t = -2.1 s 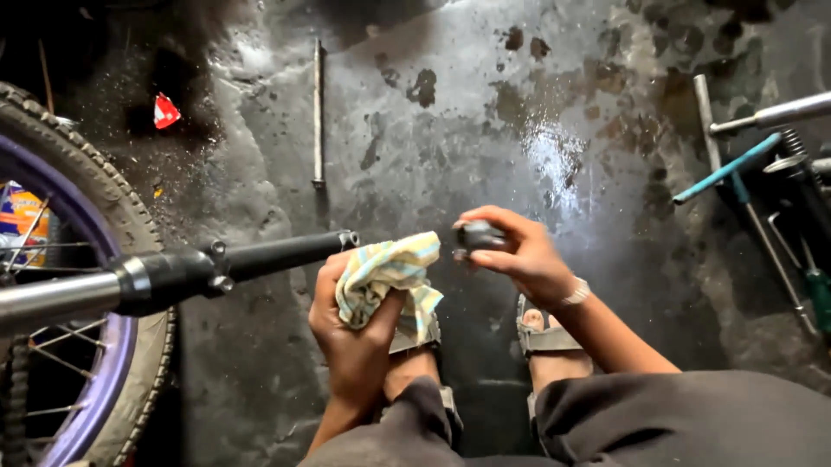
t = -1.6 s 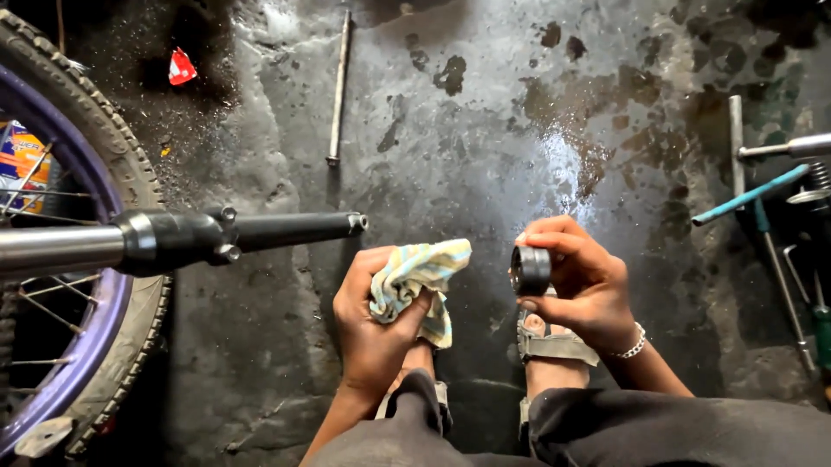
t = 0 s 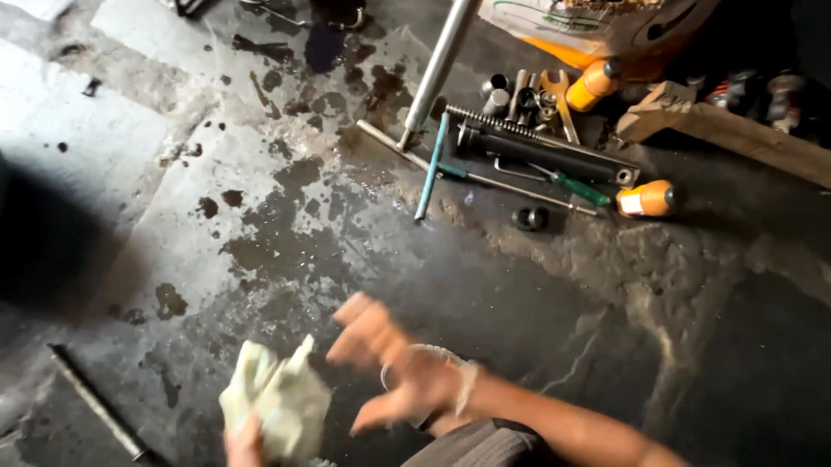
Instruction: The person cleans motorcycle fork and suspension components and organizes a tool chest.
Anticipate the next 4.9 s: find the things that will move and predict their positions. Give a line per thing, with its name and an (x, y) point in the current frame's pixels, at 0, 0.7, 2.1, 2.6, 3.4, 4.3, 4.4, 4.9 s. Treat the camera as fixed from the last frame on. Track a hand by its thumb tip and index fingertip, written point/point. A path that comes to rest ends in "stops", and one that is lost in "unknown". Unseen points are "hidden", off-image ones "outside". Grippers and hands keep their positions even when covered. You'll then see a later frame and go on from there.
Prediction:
pale striped cleaning rag: (277, 400) (266, 441) (344, 365) (332, 405) (337, 402) (406, 413) (405, 408) (389, 392)
long thin metal damper rod: (96, 402) (96, 402) (330, 427) (378, 351) (472, 306) (448, 319) (451, 310) (469, 286)
left hand: (304, 427)/(303, 401) (276, 431)/(258, 406) outside/(361, 461) (305, 425)/(284, 403) (324, 394)/(308, 368) (385, 385)/(395, 391) (379, 378)/(388, 380) (404, 405)/(395, 361)
right hand: (368, 404)/(351, 353) (345, 408)/(315, 395) (352, 331)/(347, 319) (340, 389)/(326, 397) (437, 278)/(418, 314) (424, 332)/(434, 372) (419, 338)/(428, 374) (460, 259)/(459, 294)

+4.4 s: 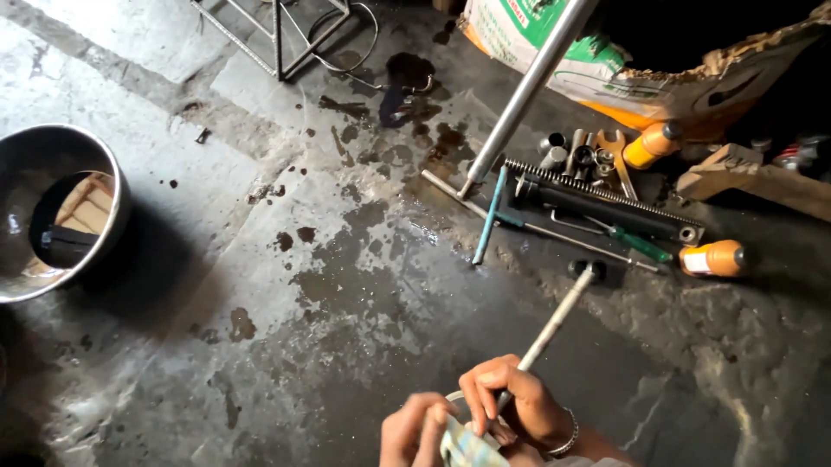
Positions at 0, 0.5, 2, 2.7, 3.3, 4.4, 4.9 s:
pale striped cleaning rag: (470, 448) (452, 429) (413, 409) outside outside hidden hidden
long thin metal damper rod: (539, 345) (548, 325) (567, 278) stops
left hand: (445, 414)/(452, 417) (468, 445)/(458, 398) (410, 435)/(365, 388) outside outside unknown
right hand: (491, 374)/(499, 413) (526, 301)/(525, 336) (399, 427)/(373, 400) (418, 369)/(404, 369) (330, 347)/(300, 328) unknown

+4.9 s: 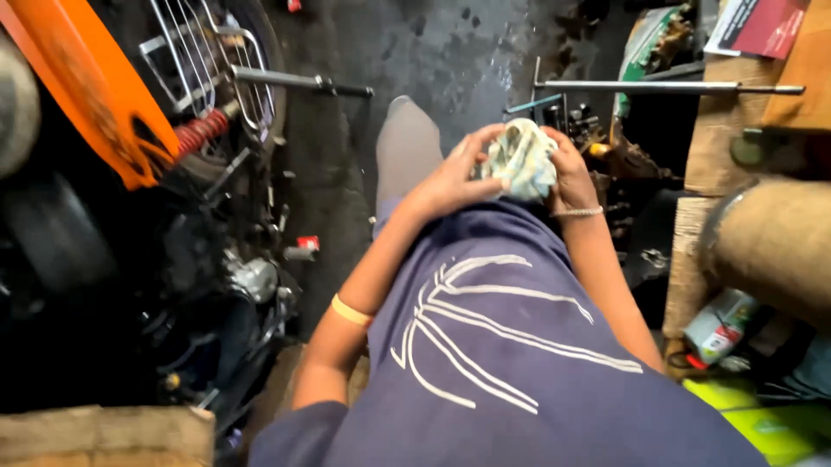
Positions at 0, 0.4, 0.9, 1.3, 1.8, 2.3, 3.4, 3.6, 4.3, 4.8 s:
pale striped cleaning rag: (519, 160) (474, 73) outside outside outside outside outside outside outside outside
left hand: (504, 185)/(502, 128) (484, 81)/(499, 28) outside outside outside outside outside outside outside outside
right hand: (544, 143)/(539, 125) (486, 70)/(474, 62) (604, 27)/(595, 25) outside outside outside unknown

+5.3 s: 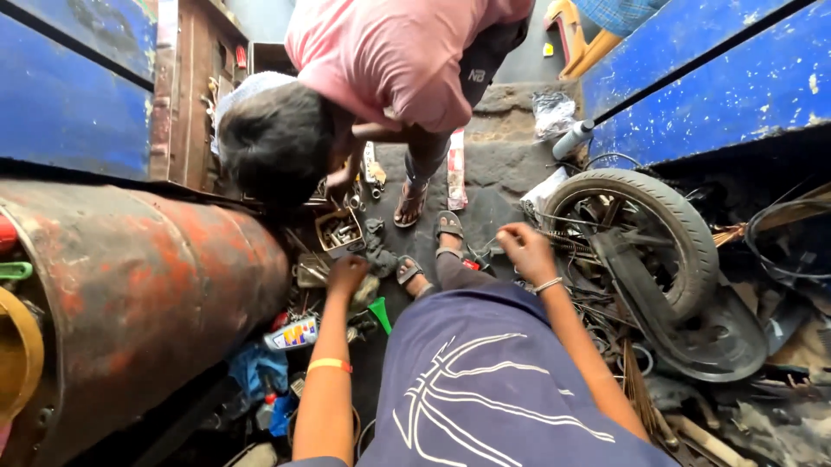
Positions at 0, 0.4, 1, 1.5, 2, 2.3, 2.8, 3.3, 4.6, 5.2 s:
pale striped cleaning rag: (365, 287) (476, 254) (439, 283) (430, 269) (399, 291) (402, 263) (416, 233) (411, 298) (406, 339) (402, 352)
left hand: (369, 262)/(364, 260) (477, 258)/(476, 233) (450, 310)/(453, 275) (425, 291)/(411, 267) (404, 287)/(388, 285) (413, 257)/(392, 257) (439, 232)/(393, 228) (412, 287)/(395, 296) (390, 341)/(391, 346) (386, 372)/(387, 355)
right hand: (501, 237)/(501, 232) (467, 279)/(472, 253) (451, 305)/(434, 284) (444, 289)/(428, 277) (435, 262)/(429, 261) (421, 235)/(418, 237) (433, 237)/(421, 242) (403, 218)/(404, 221) (424, 166)/(422, 184) (434, 176)/(438, 183)

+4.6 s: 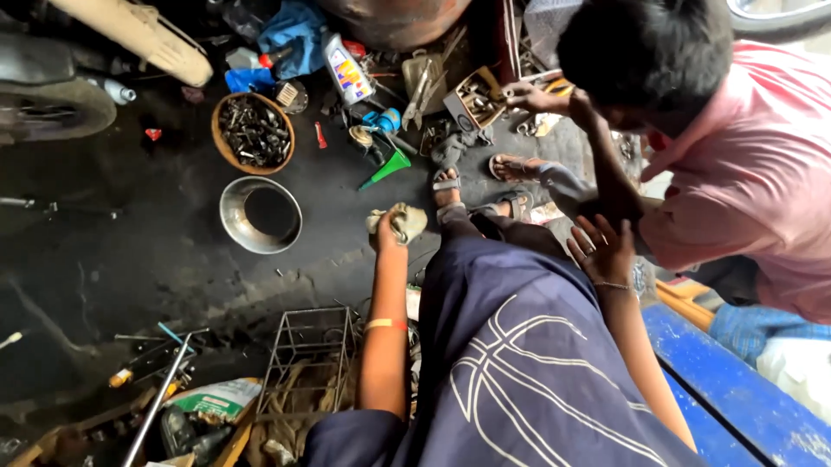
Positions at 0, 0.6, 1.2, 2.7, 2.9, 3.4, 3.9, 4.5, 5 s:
pale striped cleaning rag: (400, 223) (394, 228) (406, 243) (439, 300) (421, 325) (393, 334) (325, 292) (505, 203) (602, 164)
left hand: (395, 207)/(387, 208) (369, 217)/(384, 211) (366, 227)/(384, 218) (439, 283)/(425, 286) (432, 306)/(416, 307) (402, 322)/(390, 326) (331, 263)/(317, 263) (520, 185)/(516, 175) (550, 172)/(539, 172)
right hand: (627, 220)/(595, 216) (606, 227)/(588, 227) (582, 224)/(572, 224) (580, 220)/(572, 223) (572, 223)/(562, 226) (549, 215)/(542, 218) (589, 248)/(580, 248) (633, 286)/(624, 292) (697, 197)/(691, 196)

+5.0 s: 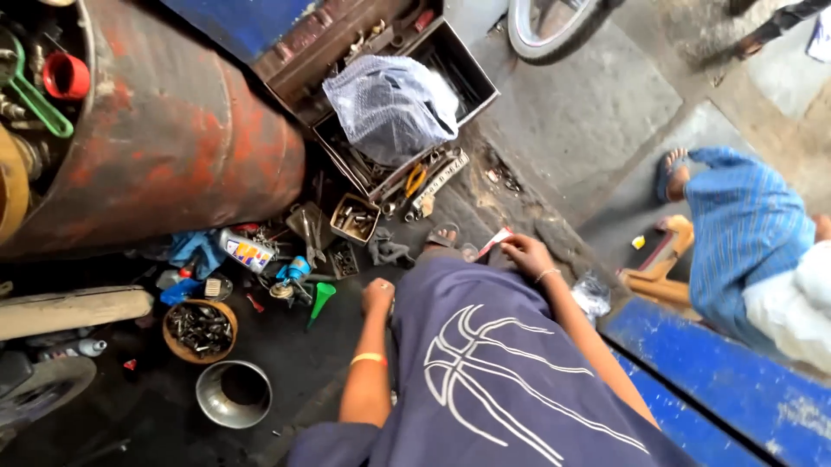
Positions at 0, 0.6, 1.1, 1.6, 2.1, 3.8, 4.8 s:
pale striped cleaning rag: (398, 266) (470, 184) (426, 152) (410, 94) (413, 112) (410, 210) (414, 290)
bubble wrap bag with dark part inside: (392, 106) (392, 106) (394, 94) (410, 103) (398, 93) (370, 185) (384, 310)
left hand: (390, 274)/(385, 277) (435, 173)/(437, 175) (412, 133)/(409, 137) (409, 80)/(397, 86) (413, 93)/(405, 100) (431, 198)/(423, 197) (398, 293)/(404, 296)
right hand: (504, 244)/(505, 242) (531, 164)/(533, 170) (436, 93)/(435, 67) (443, 77)/(442, 70) (428, 87)/(431, 73) (405, 121)/(401, 126) (400, 279)/(392, 269)

